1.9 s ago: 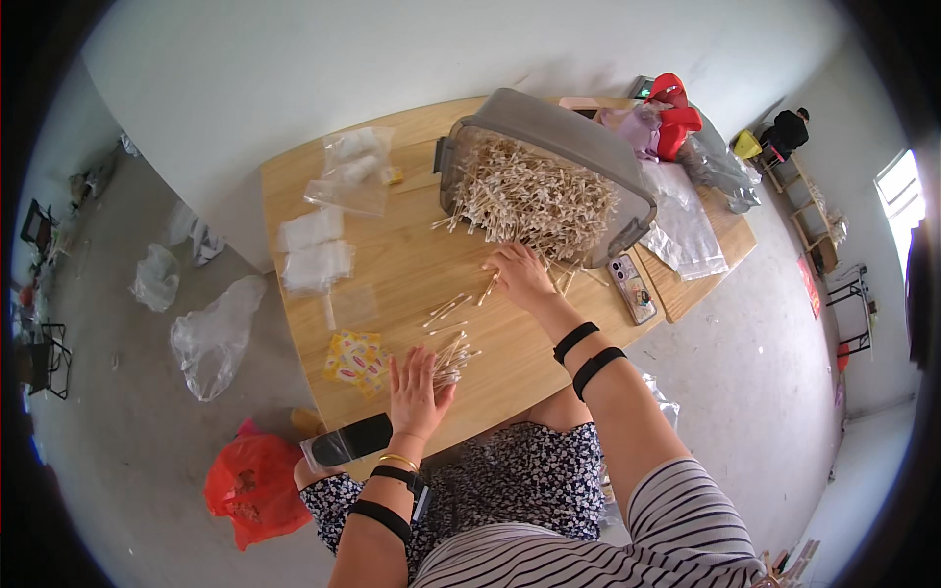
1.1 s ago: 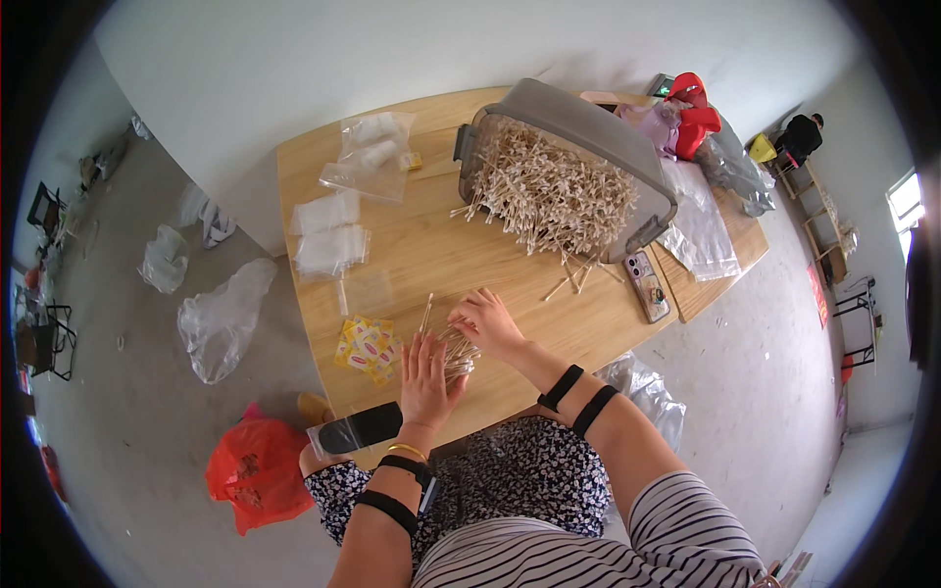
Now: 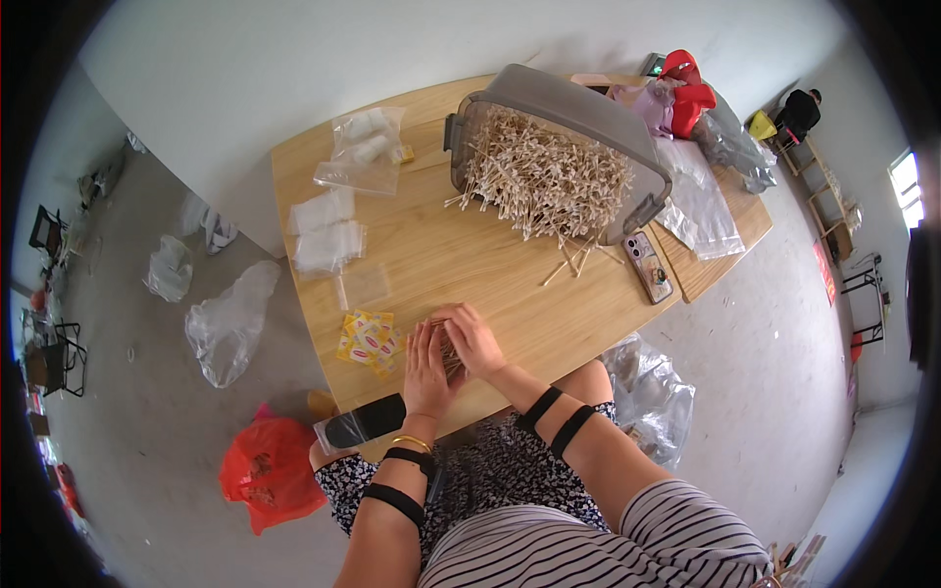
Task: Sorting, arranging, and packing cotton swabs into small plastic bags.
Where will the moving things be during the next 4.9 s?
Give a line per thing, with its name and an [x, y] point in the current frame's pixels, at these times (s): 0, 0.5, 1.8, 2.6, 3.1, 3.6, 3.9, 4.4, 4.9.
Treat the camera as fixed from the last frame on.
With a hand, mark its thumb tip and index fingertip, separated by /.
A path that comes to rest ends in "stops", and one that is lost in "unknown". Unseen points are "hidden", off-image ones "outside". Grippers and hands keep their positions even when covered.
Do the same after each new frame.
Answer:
batch of cotton swabs: [448, 353] [449, 340] [448, 338] [444, 338] [441, 335] [443, 338] [443, 338] [445, 326] [448, 318]
left hand: [464, 365]/[439, 327] [458, 365]/[433, 317] [415, 372]/[399, 343] [418, 320]/[415, 320] [456, 356]/[430, 313] [422, 360]/[393, 321] [428, 364]/[394, 325] [458, 344]/[431, 300] [466, 331]/[438, 294]
right hand: [450, 322]/[440, 316] [501, 321]/[498, 311] [478, 318]/[473, 306] [472, 323]/[468, 313] [455, 318]/[451, 304] [487, 317]/[483, 307] stops

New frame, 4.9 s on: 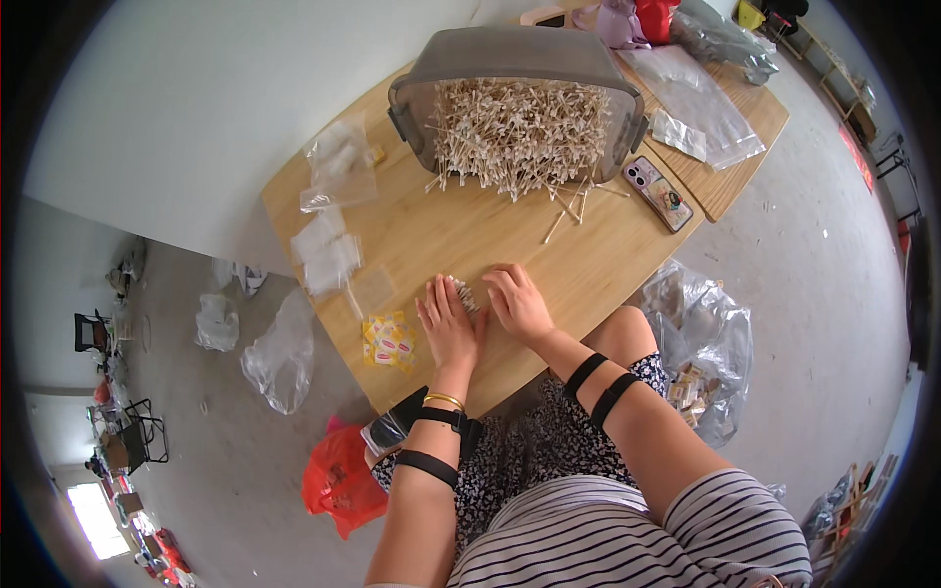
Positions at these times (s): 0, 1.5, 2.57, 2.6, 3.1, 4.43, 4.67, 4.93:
left hand: [483, 308]/[444, 279] [485, 330]/[443, 292] [477, 320]/[442, 281] [478, 319]/[443, 280] [413, 301]/[414, 292] unknown
right hand: [495, 290]/[492, 279] [514, 287]/[519, 250] unknown

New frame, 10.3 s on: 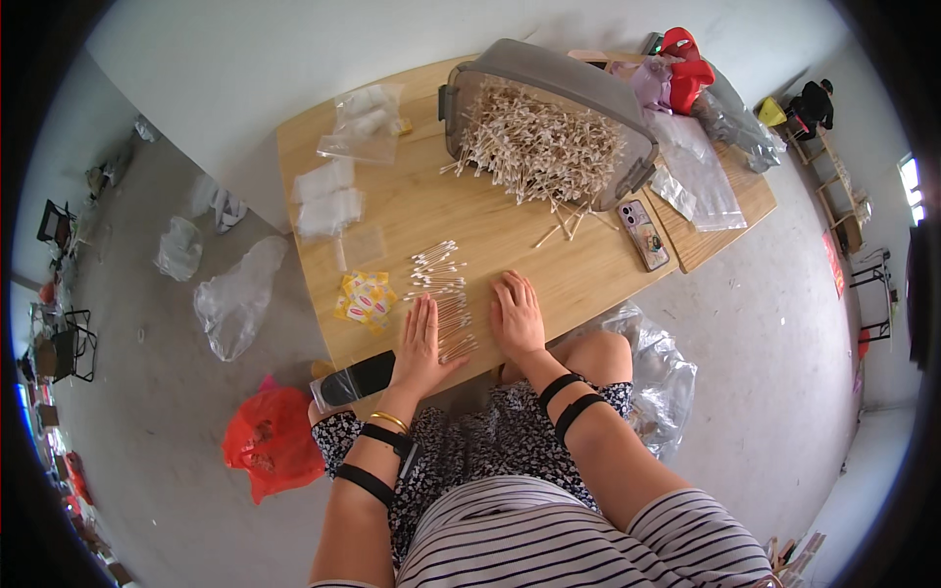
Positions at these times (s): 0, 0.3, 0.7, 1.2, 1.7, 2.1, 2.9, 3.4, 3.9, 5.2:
left hand: [465, 356]/[430, 298] [460, 343]/[424, 282] [454, 310]/[415, 274] [441, 274]/[409, 246] [438, 271]/[429, 242] [457, 294]/[434, 248] [411, 258]/[387, 236] [412, 265]/[393, 240] [421, 297]/[395, 268] [440, 296]/[404, 258]
right hand: [496, 302]/[497, 280] [497, 303]/[497, 281] [498, 299]/[497, 278] [451, 269]/[448, 243] [502, 274]/[501, 253] [495, 271]/[497, 251] [469, 258]/[468, 238] [477, 259]/[470, 240] [479, 296]/[472, 272] [494, 299]/[492, 280]

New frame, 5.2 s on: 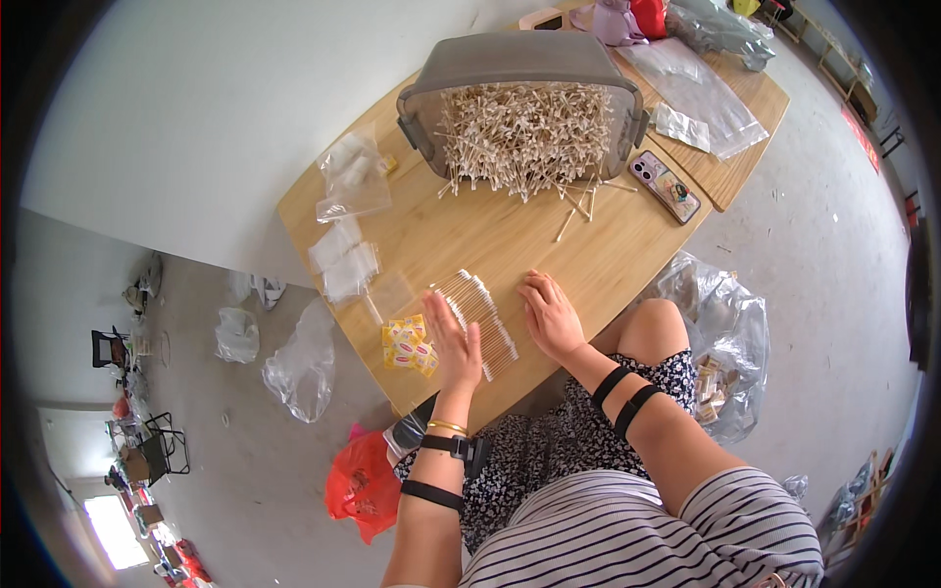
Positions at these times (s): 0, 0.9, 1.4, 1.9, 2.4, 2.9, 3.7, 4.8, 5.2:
batch of cotton swabs: [478, 323] [481, 326] [480, 324] [480, 321] [478, 324] [462, 311] [474, 320] stops
left hand: [474, 323]/[430, 295] [497, 300]/[450, 272] [484, 292]/[442, 263] [481, 293]/[437, 267] [440, 286]/[416, 271] [468, 326]/[437, 298] [455, 358]/[422, 322] [451, 351]/[429, 328] [452, 349]/[430, 327]
right hand: [531, 305]/[523, 288] [526, 309]/[521, 290] [524, 310]/[518, 289] [523, 307]/[521, 290] [460, 281]/[451, 260] [483, 324]/[470, 295] [494, 216]/[483, 197] [455, 246]/[449, 238] [463, 246]/[454, 234]

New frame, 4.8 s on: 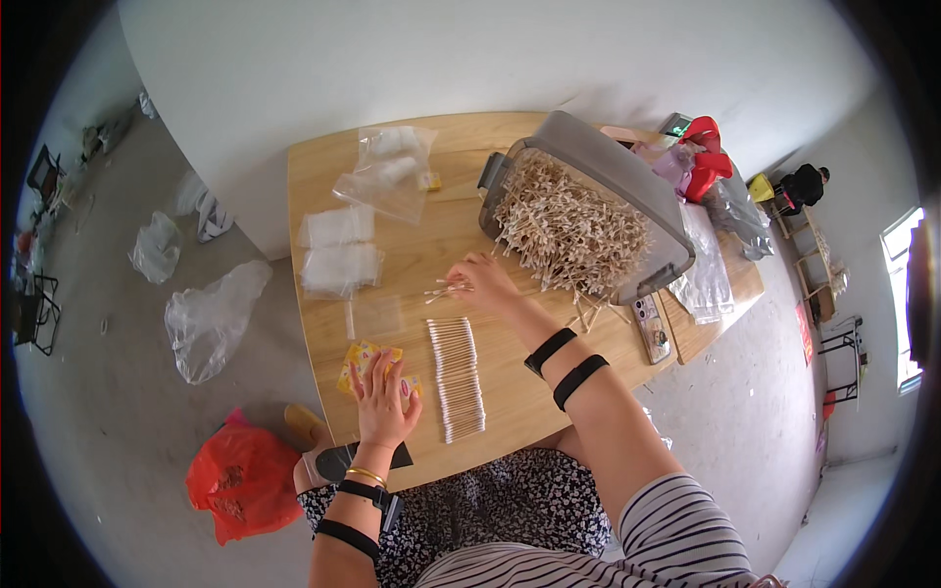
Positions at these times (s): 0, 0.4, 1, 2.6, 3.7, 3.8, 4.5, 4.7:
few loose cotton swabs: [584, 315] [584, 315] [584, 315] [584, 315] [557, 321] [550, 323] [449, 292] [454, 292]
left hand: [412, 395]/[402, 363] [414, 393]/[404, 362] [413, 394]/[404, 365] [456, 350]/[440, 313] [462, 334]/[441, 290] [461, 334]/[441, 289] [459, 329]/[438, 284] [461, 324]/[437, 280]
right hand: [456, 295]/[454, 283] [463, 298]/[460, 282] [506, 259]/[501, 256] [467, 285]/[462, 271] [558, 331]/[566, 326] [555, 333]/[561, 329] [450, 287]/[446, 285] [454, 276]/[450, 275]

